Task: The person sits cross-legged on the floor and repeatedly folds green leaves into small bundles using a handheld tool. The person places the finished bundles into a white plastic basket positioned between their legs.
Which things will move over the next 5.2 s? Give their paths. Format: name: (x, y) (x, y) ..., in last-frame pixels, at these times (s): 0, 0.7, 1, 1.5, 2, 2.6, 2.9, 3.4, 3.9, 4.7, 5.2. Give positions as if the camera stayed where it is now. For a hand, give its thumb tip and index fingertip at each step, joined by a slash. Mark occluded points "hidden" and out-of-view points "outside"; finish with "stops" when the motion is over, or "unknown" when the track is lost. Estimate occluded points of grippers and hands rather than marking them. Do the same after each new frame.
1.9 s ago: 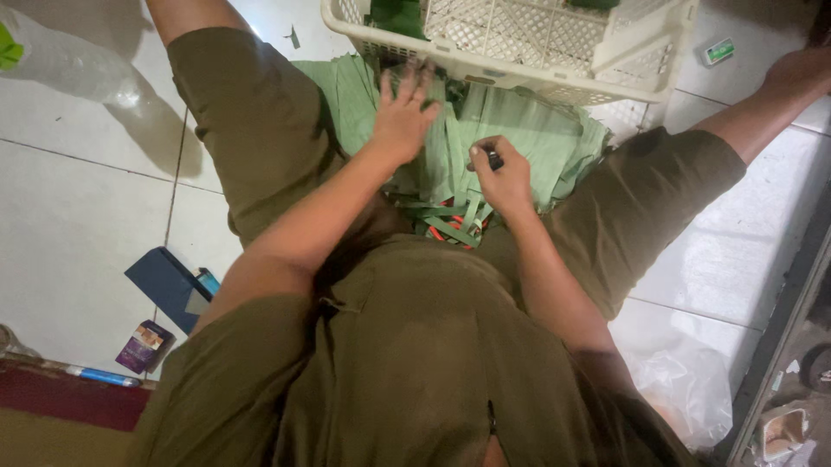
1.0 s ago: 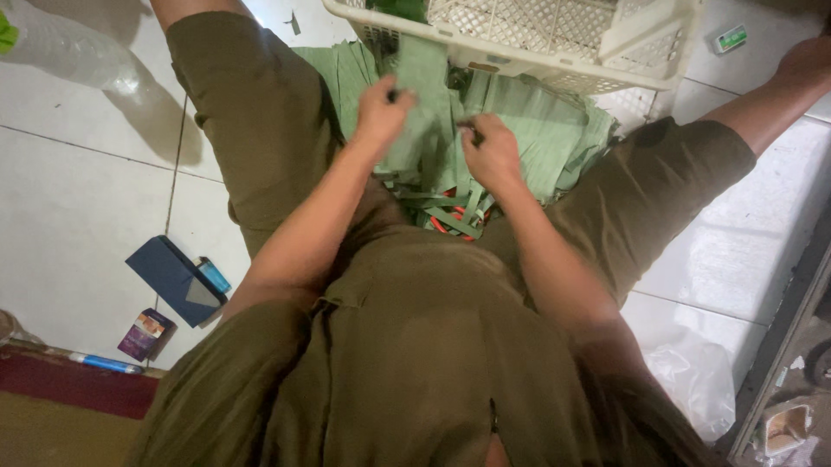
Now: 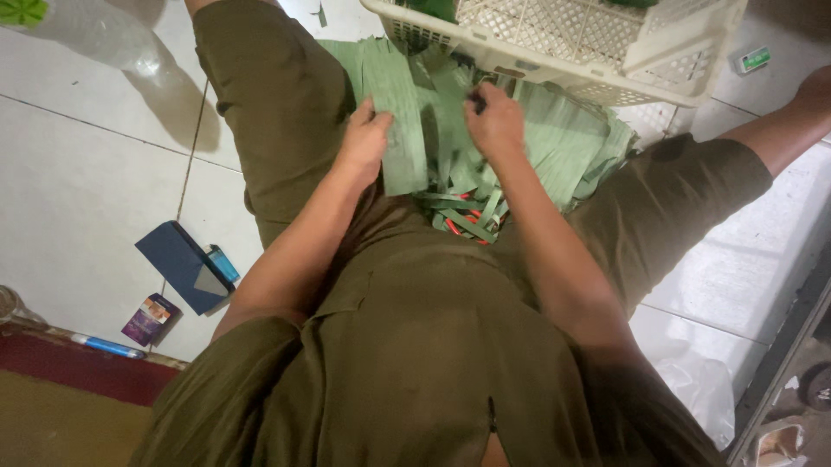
small black and teal stapler: (478, 102) (489, 149) (526, 60) hidden hidden hidden hidden (523, 164) (491, 211) (486, 200) (579, 167)
narrow banana leaf strip: (400, 123) (457, 140) (450, 144) (455, 168) (457, 173) (451, 154) (456, 164) (482, 145) (476, 154) (454, 186) (553, 146)
small dark green leaf roll: hidden hidden hidden (432, 43) (425, 47) (465, 113) (460, 135) hidden hidden hidden hidden
left hand: (389, 113)/(385, 95) (447, 126)/(450, 119) (442, 135)/(449, 125) (451, 151)/(460, 142) (455, 159)/(467, 154) (420, 96)/(463, 110) (447, 116)/(462, 113) (458, 142)/(474, 136) (456, 152)/(474, 143) (463, 190)/(449, 180) (500, 128)/(484, 92)
right hand: (463, 101)/(469, 93) (467, 149)/(474, 143) (515, 58)/(512, 47) (436, 17)/outside (429, 72)/(434, 35) (476, 130)/(475, 97) (476, 149)/(486, 113) (500, 159)/(518, 157) (471, 195)/(476, 175) (462, 213)/(474, 176) (550, 157)/(559, 138)

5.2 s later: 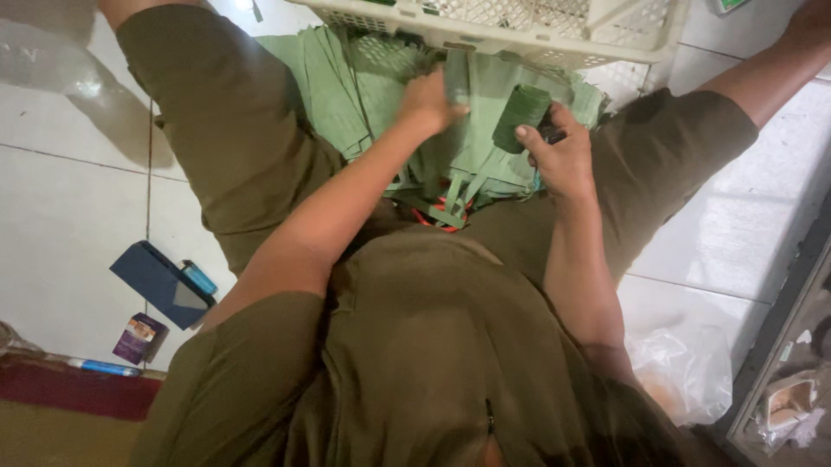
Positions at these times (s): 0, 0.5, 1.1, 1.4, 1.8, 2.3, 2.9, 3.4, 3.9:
small black and teal stapler: (551, 137) (562, 129) (539, 158) (539, 161) (503, 173) (512, 153) (477, 163) (491, 174) (474, 199)
narrow banana leaf strip: (521, 118) (532, 109) (512, 119) (513, 124) (474, 138) hidden hidden hidden hidden
wide banana leaf wrapper: (480, 110) (466, 115) (461, 107) (444, 102) (457, 138) (451, 142) (448, 130) (441, 182) (434, 203)
left hand: (469, 103)/(448, 67) (451, 95)/(443, 89) (452, 89)/(451, 82) (427, 78)/(430, 81) (450, 124)/(460, 99) (456, 157)/(458, 125) (450, 146)/(438, 94) (444, 171)/(444, 141) (430, 149)/(437, 145)
right hand: (517, 131)/(527, 109) (534, 116)/(542, 101) (525, 126)/(530, 99) (523, 133)/(535, 101) (487, 143)/(501, 119) (492, 147)/(493, 129) (449, 164)/(474, 124) (464, 158)/(469, 131) (456, 149)/(457, 147)

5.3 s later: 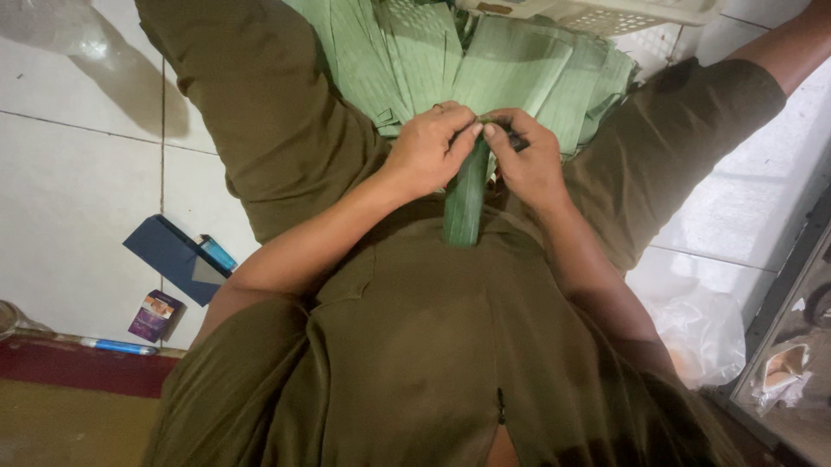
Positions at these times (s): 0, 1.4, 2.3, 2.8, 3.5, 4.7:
small black and teal stapler: (515, 140) (473, 178) (521, 168) (521, 159) (486, 180) (493, 189)
wide banana leaf wrapper: (466, 188) (413, 213) (463, 102) (469, 178) (455, 207) (450, 179)
left hand: (475, 128)/(467, 131) (467, 165)/(461, 162) (474, 132)/(453, 78) (471, 162)/(470, 142) (448, 168)/(450, 157) (448, 132)/(461, 143)
right hand: (489, 130)/(492, 123) (464, 195)/(485, 176) (497, 167)/(504, 138) (492, 152)/(497, 134) (464, 177)/(467, 160) (489, 155)/(488, 145)

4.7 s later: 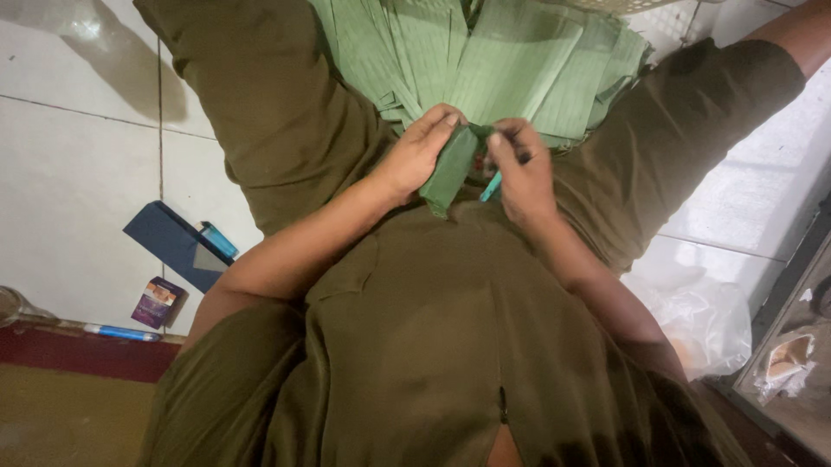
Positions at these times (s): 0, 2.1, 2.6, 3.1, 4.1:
small black and teal stapler: (497, 176) (506, 135) (529, 108) (500, 90) (480, 83)
narrow banana leaf strip: hidden (429, 41) (429, 41) (429, 41) (426, 8)
right hand: (493, 141)/(493, 131) (492, 137)/(495, 122) (523, 102)/(519, 86) (477, 83)/(486, 87) (457, 57)/(457, 70)

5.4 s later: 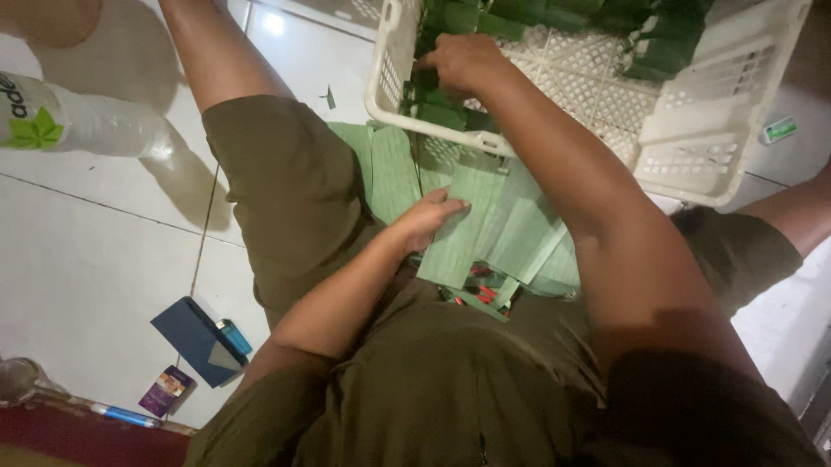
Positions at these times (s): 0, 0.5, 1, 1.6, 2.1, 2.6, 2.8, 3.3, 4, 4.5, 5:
small black and teal stapler: hidden hidden hidden hidden (530, 226) (520, 242) (516, 249) (518, 244) (588, 243) (535, 253) (543, 244)
narrow banana leaf strip: (465, 223) (466, 228) (466, 216) (467, 222) (489, 210) (478, 223) (487, 228) (486, 249) (574, 199) (509, 225) hidden
small dark green leaf roll: (431, 93) (433, 100) (496, 156) (470, 195) hidden hidden hidden hidden hidden hidden hidden
wide banana leaf wrapper: (526, 227) (526, 227) (526, 227) (526, 227) (526, 227) (526, 227) (526, 227) (526, 227) (531, 221) (522, 292) (515, 301)
left hand: (466, 202)/(473, 195) (466, 201)/(474, 193) (443, 157)/(471, 162) (461, 180)/(470, 169) (474, 215)/(483, 200) (467, 206)/(476, 200) (473, 218)/(481, 209) (485, 218)/(471, 221) (490, 170)/(482, 168) (484, 218)/(482, 192) (488, 241)/(488, 217)
right hand: (445, 80)/(415, 63) (434, 117)/(441, 80) (510, 174)/(508, 140) (512, 231)/(510, 210) (503, 211)/(522, 208) (481, 256)/(485, 234) (492, 241)/(500, 219) (497, 257)/(503, 233) (580, 207)/(584, 187) (514, 229)/(525, 212) (519, 239)/(519, 224)

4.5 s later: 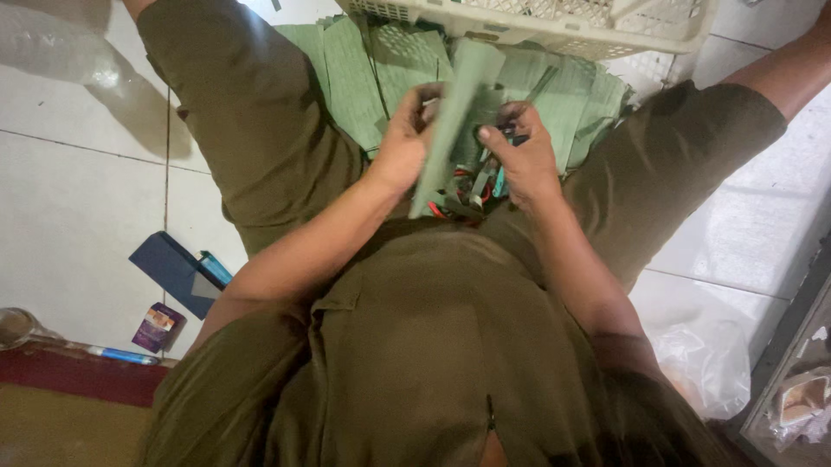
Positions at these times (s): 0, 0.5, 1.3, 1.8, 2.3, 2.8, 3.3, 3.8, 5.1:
small black and teal stapler: (508, 156) (514, 143) (492, 164) (497, 175) (498, 184) (500, 166) (500, 170) (514, 161) (464, 201)
wide banana leaf wrapper: (453, 127) (449, 141) (449, 141) (427, 187) (413, 206) (411, 209) (415, 211) (415, 197) (374, 247)
left hand: (449, 117)/(447, 92) (457, 146)/(457, 122) (454, 142)/(453, 107) (464, 146)/(456, 129) (448, 149)/(451, 144) (446, 147)/(454, 134) (453, 146)/(459, 146) (444, 131)/(466, 144) (446, 180)/(444, 182)
right hand: (483, 130)/(495, 113) (489, 140)/(489, 126) (468, 157)/(479, 127) (473, 139)/(472, 124) (480, 152)/(479, 144) (469, 159)/(474, 152) (475, 161)/(479, 152) (491, 142)/(491, 143) (445, 210)/(462, 188)

